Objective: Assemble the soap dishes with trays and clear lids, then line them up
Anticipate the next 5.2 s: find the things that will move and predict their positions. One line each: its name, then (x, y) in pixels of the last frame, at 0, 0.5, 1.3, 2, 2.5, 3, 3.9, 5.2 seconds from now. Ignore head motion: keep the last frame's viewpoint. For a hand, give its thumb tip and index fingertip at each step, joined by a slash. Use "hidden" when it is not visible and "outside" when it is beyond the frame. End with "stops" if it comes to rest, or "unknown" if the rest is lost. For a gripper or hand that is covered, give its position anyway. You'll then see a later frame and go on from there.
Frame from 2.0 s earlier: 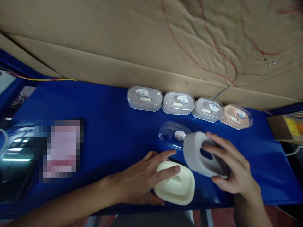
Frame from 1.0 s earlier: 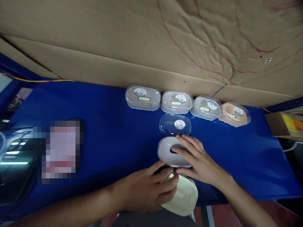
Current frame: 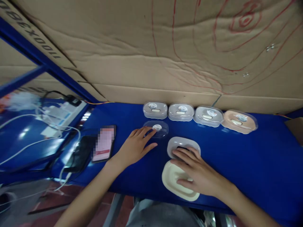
clear lid with sticker: (156, 129) (132, 113) (131, 109) stops
gray slotted soap dish: (184, 148) (182, 144) (153, 135) (129, 123) stops
cream oval tray: (180, 181) (178, 175) (177, 165) (177, 161) (144, 145) (137, 141) (128, 143) (128, 143)
clear lid with sticker: (155, 108) (155, 108) (155, 108) (155, 108) (155, 108) (155, 108) (157, 108) (194, 134)
gray slotted soap dish: (155, 113) (155, 113) (155, 113) (155, 113) (155, 113) (155, 113) (158, 114) (178, 161)
cream oval tray: (156, 110) (156, 110) (156, 110) (156, 110) (156, 110) (156, 110) hidden (177, 159)
left hand: (156, 144)/(157, 131) (134, 119)/(132, 112) (149, 150)/(152, 141) (171, 175)/(178, 156) (143, 155)/(145, 145) (147, 145)/(145, 130) (154, 117)/(157, 107) (171, 178)/(176, 146)
right hand: (178, 180)/(170, 162) (177, 172)/(169, 159) (178, 171)/(168, 170) (178, 166)/(174, 171) (187, 163)/(186, 174) (184, 162)/(182, 171) (186, 160)/(182, 168) (192, 147)/(196, 129)

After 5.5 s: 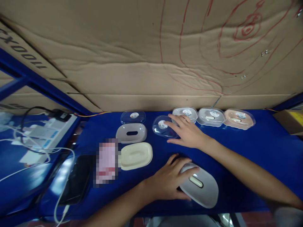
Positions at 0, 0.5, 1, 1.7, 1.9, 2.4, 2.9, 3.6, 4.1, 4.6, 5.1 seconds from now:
clear lid with sticker: (165, 126) (158, 119) stops
gray slotted soap dish: (198, 185) (195, 178) (187, 159) (189, 161) (189, 161) (202, 136) (199, 134) (174, 134) (161, 132) stops
cream oval tray: (196, 182) (192, 175) (184, 157) (188, 158) (188, 158) (186, 157) (179, 159) (175, 158) (168, 154) (167, 153) (162, 149)
cream oval tray: (184, 117) (184, 117) (184, 117) (184, 117) (184, 117) (184, 117) (184, 117) (184, 117) (184, 117) (183, 118) (189, 121)
left hand: (192, 200)/(198, 169) (189, 192)/(193, 160) (187, 173)/(183, 146) (190, 182)/(180, 144) (189, 181)/(181, 144) (181, 169)/(184, 149) (182, 172)/(185, 162) (186, 178)/(187, 164) (178, 168)/(182, 160) (181, 167)/(186, 163) (176, 160)/(172, 141)
right hand: (168, 140)/(164, 123) (162, 127)/(156, 115) (191, 178)/(184, 155) (192, 176)/(186, 153) (191, 175)/(187, 153) (201, 147)/(205, 132) (204, 143)/(209, 127) (194, 153)/(190, 138) (183, 155)/(175, 142) (187, 127)/(184, 111) (192, 131)/(190, 111)

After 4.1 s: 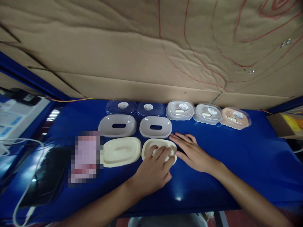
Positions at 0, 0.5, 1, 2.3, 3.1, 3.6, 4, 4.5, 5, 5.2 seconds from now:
clear lid with sticker: (181, 108) (179, 109) (186, 112) (176, 113) (171, 110) stops
gray slotted soap dish: (180, 115) (178, 117) (184, 121) (175, 155) (189, 129) (184, 128) stops
cream oval tray: (179, 111) (179, 113) (185, 117) (176, 153) (179, 169) (181, 178) (178, 169) (188, 161) (192, 153) (193, 152)
left hand: (168, 166)/(174, 158) (171, 167)/(178, 162) (167, 160)/(164, 140) (177, 180)/(163, 136) (179, 206)/(170, 140) (182, 220)/(181, 153) (182, 205)/(178, 148) (182, 190)/(172, 142) (178, 182)/(186, 178) (176, 180)/(181, 178)
right hand: (175, 153)/(168, 138) (182, 123)/(181, 105) (188, 128)/(188, 107) (180, 124)/(175, 106) (190, 142)/(182, 121) (183, 142)/(175, 124) (186, 142)/(174, 124) (199, 174)/(179, 147) (197, 165)/(188, 149) (205, 161)/(200, 145)

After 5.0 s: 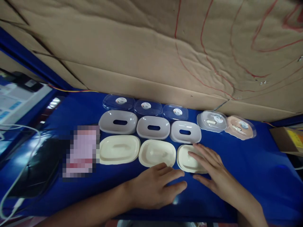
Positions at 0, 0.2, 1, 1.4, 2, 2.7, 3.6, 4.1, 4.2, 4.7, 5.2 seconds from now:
clear lid with sticker: (213, 119) (213, 119) (214, 120) (220, 131) (211, 143) (204, 119) stops
gray slotted soap dish: (212, 126) (212, 126) (210, 127) (213, 133) (178, 173) (180, 180) (224, 158) (216, 141) stops
cream oval tray: (211, 122) (211, 122) (211, 123) (217, 134) (179, 170) (181, 177) (181, 190) (180, 187) (180, 189) (183, 187) (233, 179)
left hand: (176, 188)/(185, 185) (174, 185)/(179, 185) (173, 185)/(173, 187) (174, 186)/(181, 186) (180, 204)/(171, 146) (180, 211)/(174, 151) outside/(182, 159) (182, 224)/(184, 159) outside/(184, 160) outside/(184, 160) (178, 198)/(189, 188)
right hand: (196, 172)/(189, 154) (205, 168)/(202, 152) (213, 136)/(217, 123) (212, 140)/(222, 123) (200, 160)/(210, 126) (204, 126)/(208, 113) (225, 171)/(227, 152) (213, 150)/(215, 134) (212, 148)/(214, 132) (183, 207)/(180, 178) (233, 192)/(233, 171)

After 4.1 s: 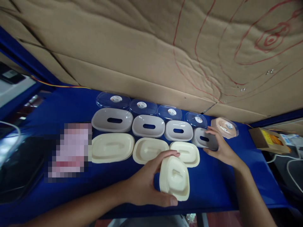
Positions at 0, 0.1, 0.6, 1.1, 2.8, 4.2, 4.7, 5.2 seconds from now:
cream oval tray: (175, 178) (175, 180) (177, 179) (220, 173) (212, 161) stops
clear lid with sticker: (226, 126) (226, 126) (226, 126) (226, 126) (234, 137) (218, 125) (213, 124) (214, 124)
peach slotted soap dish: (224, 131) (224, 131) (224, 131) (224, 131) (222, 136) (172, 183) stops
cream oval tray: (223, 129) (223, 129) (223, 129) (223, 129) hidden (175, 181) stops
left hand: (176, 212)/(178, 154) (176, 214)/(178, 155) (180, 215)/(179, 155) (173, 191)/(183, 180) (175, 190)/(171, 146) (166, 222)/(169, 154) unknown
right hand: (203, 147)/(205, 133) (203, 145)/(204, 131) (177, 200)/(174, 172) (220, 185)/(219, 166) (213, 164)/(225, 132) (222, 135)/(219, 127) (220, 133)/(215, 124) unknown

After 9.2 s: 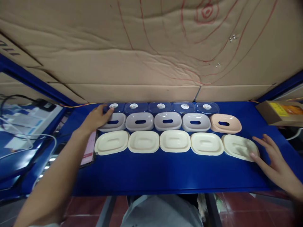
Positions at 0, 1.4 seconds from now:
left hand: (114, 108)/(107, 107) (139, 108)/(127, 90)
right hand: (249, 155)/(250, 138) (235, 137)/(258, 115)

